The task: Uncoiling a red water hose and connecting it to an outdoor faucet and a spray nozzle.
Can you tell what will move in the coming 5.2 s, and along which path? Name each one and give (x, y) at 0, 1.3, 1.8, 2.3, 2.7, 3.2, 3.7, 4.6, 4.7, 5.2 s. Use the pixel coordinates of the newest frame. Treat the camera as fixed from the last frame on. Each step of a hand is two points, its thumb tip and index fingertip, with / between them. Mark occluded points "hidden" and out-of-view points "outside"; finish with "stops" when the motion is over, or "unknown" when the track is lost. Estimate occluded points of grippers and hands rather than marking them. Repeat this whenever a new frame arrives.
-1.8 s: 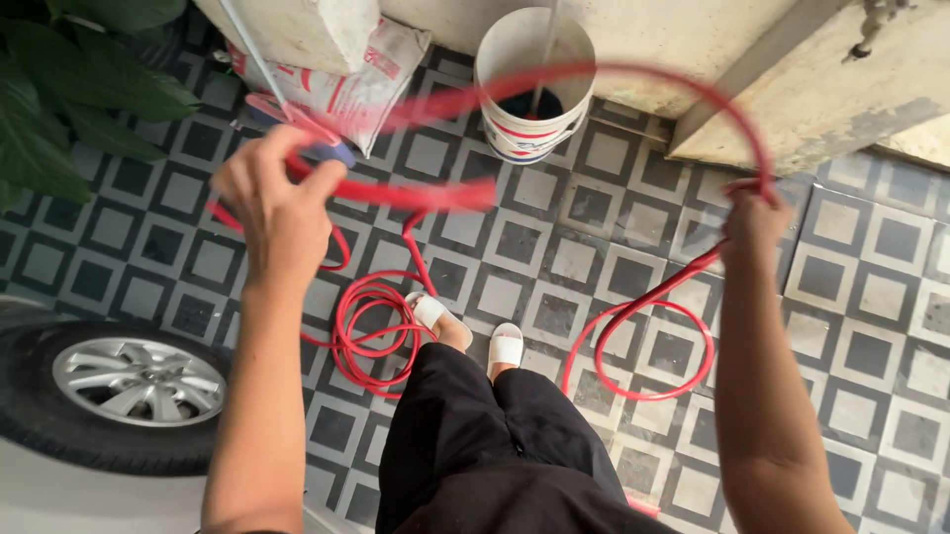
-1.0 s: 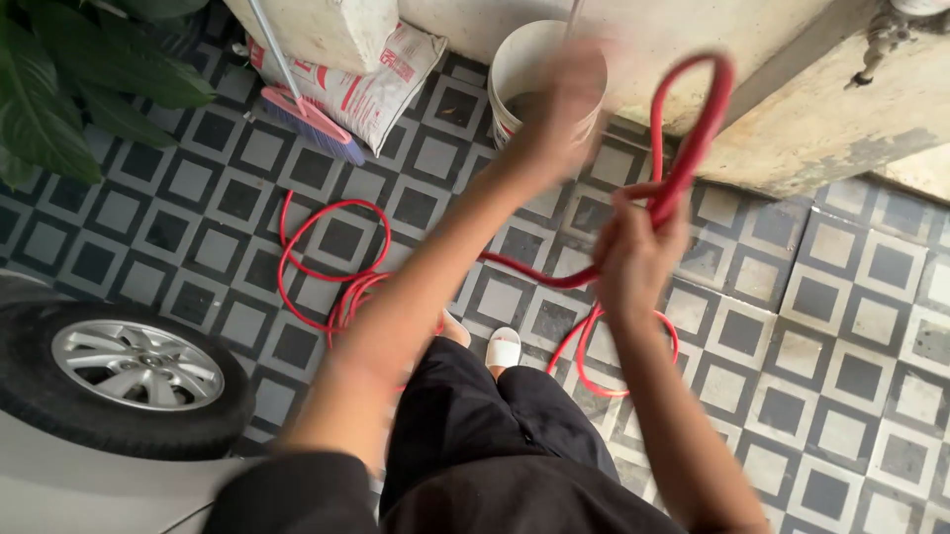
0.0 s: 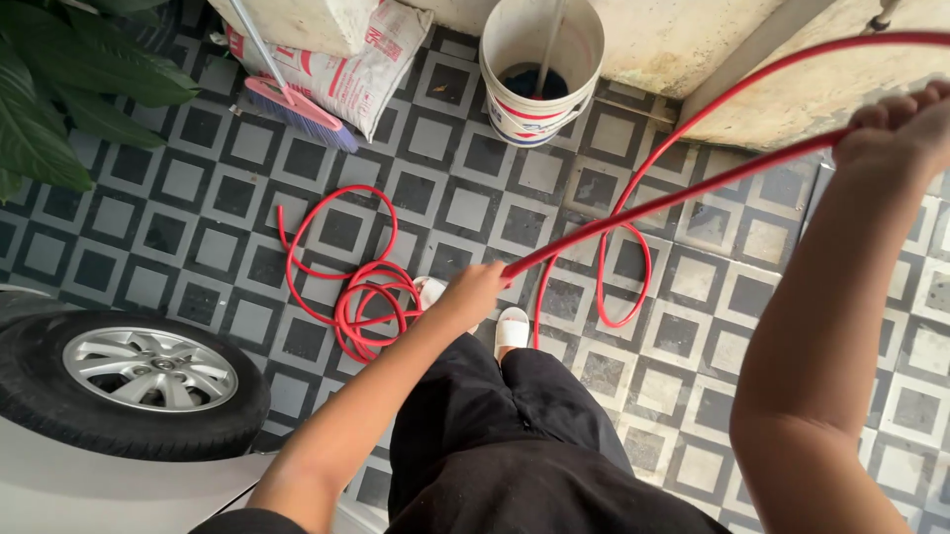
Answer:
red water hose: (653, 206) (678, 360) (750, 344) outside outside outside (680, 411) outside (933, 507) (877, 505)
left hand: (510, 284)/(505, 282) (444, 327)/(425, 311) (483, 293)/(467, 290) (539, 337)/(569, 317) (840, 443)/(850, 457) outside (551, 364)/(571, 351) outside (869, 519)/(861, 524) (614, 477)/(624, 465)
right hand: outside/(941, 95) (925, 299)/(947, 313) unknown

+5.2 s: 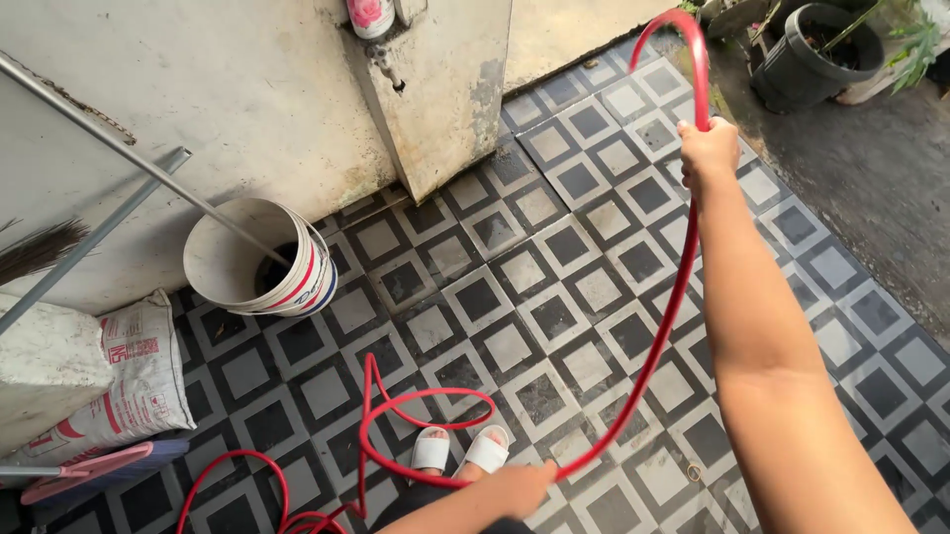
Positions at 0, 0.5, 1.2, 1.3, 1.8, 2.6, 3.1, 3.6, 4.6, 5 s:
red water hose: (661, 341) (542, 194) (374, 245) (369, 246) (400, 236) (396, 217) (426, 223) (428, 195) (381, 223) (413, 223)
left hand: (541, 502)/(544, 481) (458, 18)/(482, 39) (482, 134)/(456, 113) (482, 141)/(468, 121) (440, 232)/(427, 227) (423, 234)/(415, 233) (442, 269)/(436, 267) (449, 310)/(442, 307) (425, 153)/(425, 157) (428, 136)/(427, 143)
right hand: (680, 123)/(686, 136) (540, 254)/(538, 265) (421, 77)/(435, 82) (415, 86)/(431, 99) (402, 124)/(413, 135) (394, 119)/(405, 129) (405, 137)/(417, 137) (402, 129)/(414, 133) (397, 121)/(402, 126) (403, 121)/(415, 118)

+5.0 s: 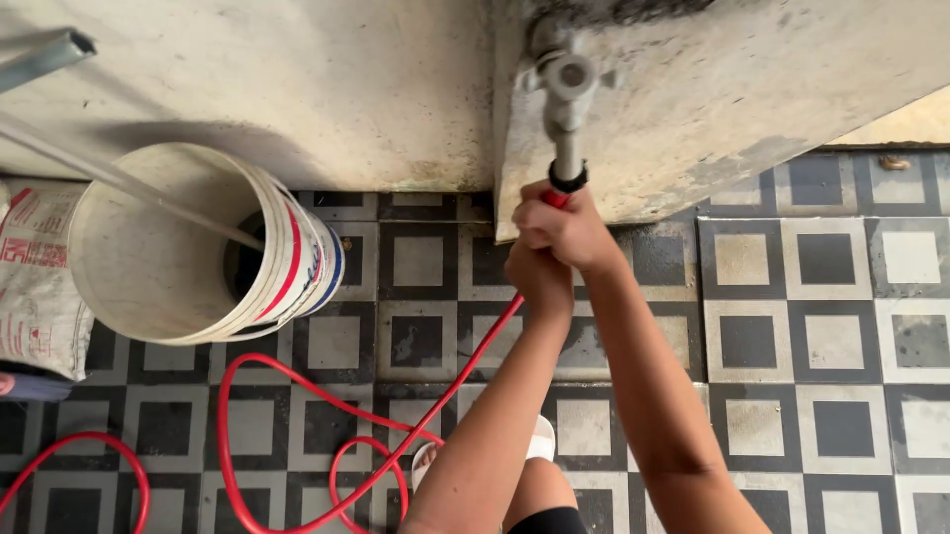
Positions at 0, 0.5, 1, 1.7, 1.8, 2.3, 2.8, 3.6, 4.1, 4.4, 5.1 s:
red water hose: (423, 423) (357, 430) (391, 391) (388, 369) (381, 368) (228, 500) stops
left hand: (555, 229)/(548, 236) (583, 229)/(586, 237) (572, 224)/(566, 231) (566, 241)/(564, 243) (573, 245)/(569, 247) (497, 283)/(480, 245) outside outside outside outside outside
right hand: (519, 215)/(546, 224) (556, 173)/(559, 211) (536, 222)/(570, 214) (539, 167)/(551, 201) (529, 179)/(552, 203) (562, 210)/(612, 160) outside outside outside outside (173, 440)/(197, 428)

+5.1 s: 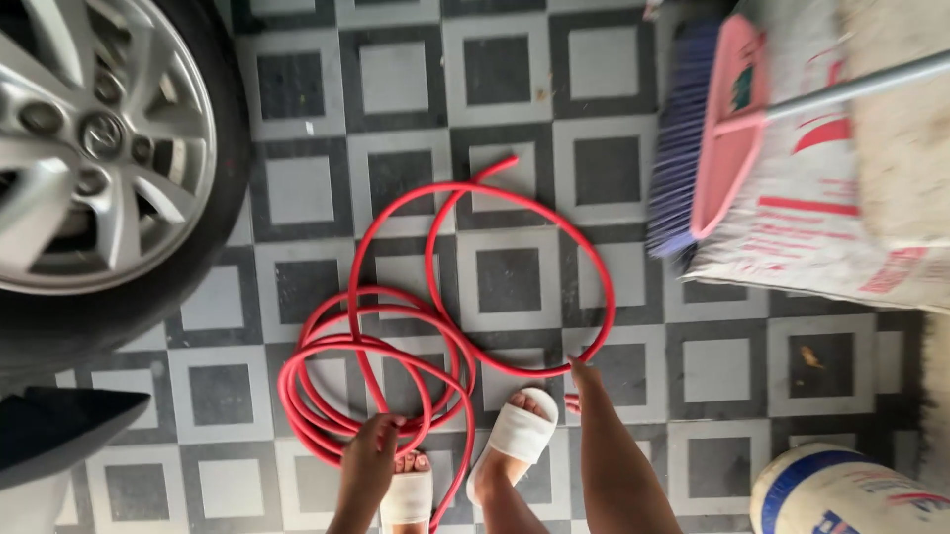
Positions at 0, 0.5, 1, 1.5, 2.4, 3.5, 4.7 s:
red water hose: (445, 326) (409, 305) (389, 471) outside (739, 304) (826, 258) hidden
left hand: (394, 428)/(399, 420) (417, 452)/(425, 421) unknown
right hand: (568, 357)/(576, 371) (667, 300)/(661, 272) unknown

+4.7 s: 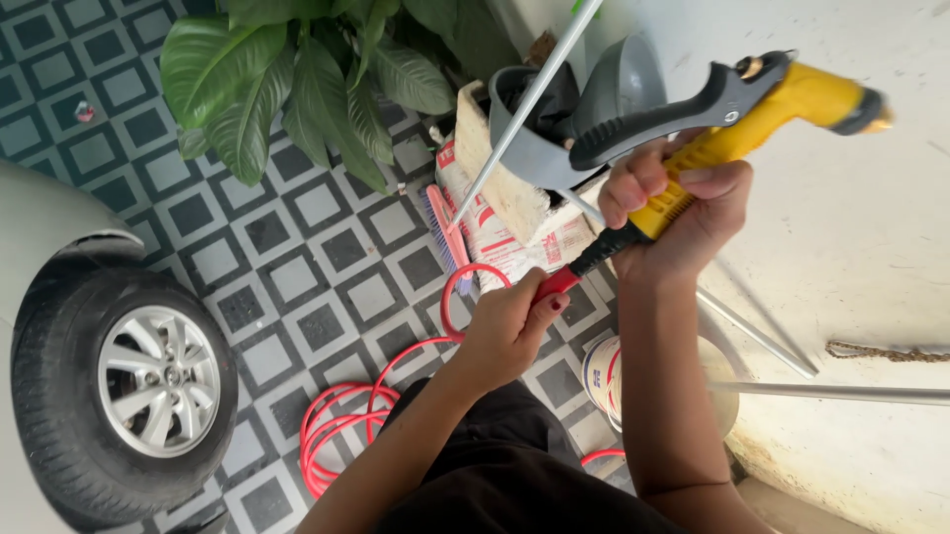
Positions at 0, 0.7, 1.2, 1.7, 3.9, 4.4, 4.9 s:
red water hose: (423, 344) (395, 388) (380, 355) (436, 301) (302, 386) (168, 314) outside
yellow and black spray nozzle: (727, 133) (697, 81) (696, 68) (687, 61) outside (92, 297) outside
pink broom with purple bristles and long handle: (448, 233) (448, 233) (448, 233) (448, 233) (372, 195) (65, 85) outside
left hand: (563, 295)/(548, 303) (567, 277)/(567, 282) (576, 265)/(569, 309) (566, 248)/(541, 258) (52, 525)/(56, 521) (123, 349)/(128, 351) outside
right hand: (698, 167)/(682, 144) (682, 111)/(663, 101) (705, 104)/(684, 49) (654, 90)/(640, 99) outside outside outside

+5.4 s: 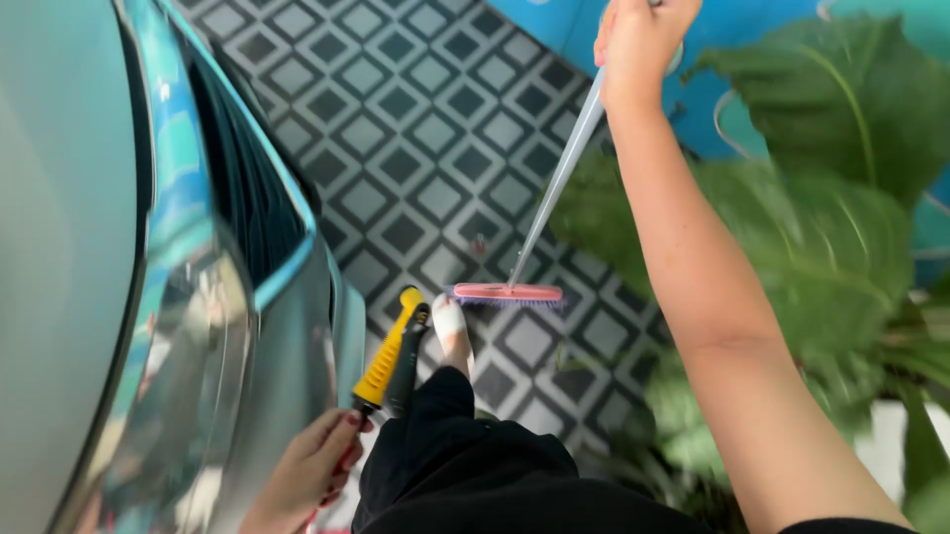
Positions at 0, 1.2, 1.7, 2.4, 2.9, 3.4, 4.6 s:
red water hose: (319, 525) hidden hidden outside outside (454, 238) outside
yellow and black spray nozzle: (392, 353) hidden hidden outside outside (414, 314) outside
pink broom with purple bristles and long handle: (508, 292) outside outside outside hidden hidden hidden
right hand: outside/(629, 11) outside outside outside outside (339, 201)/(353, 213) outside

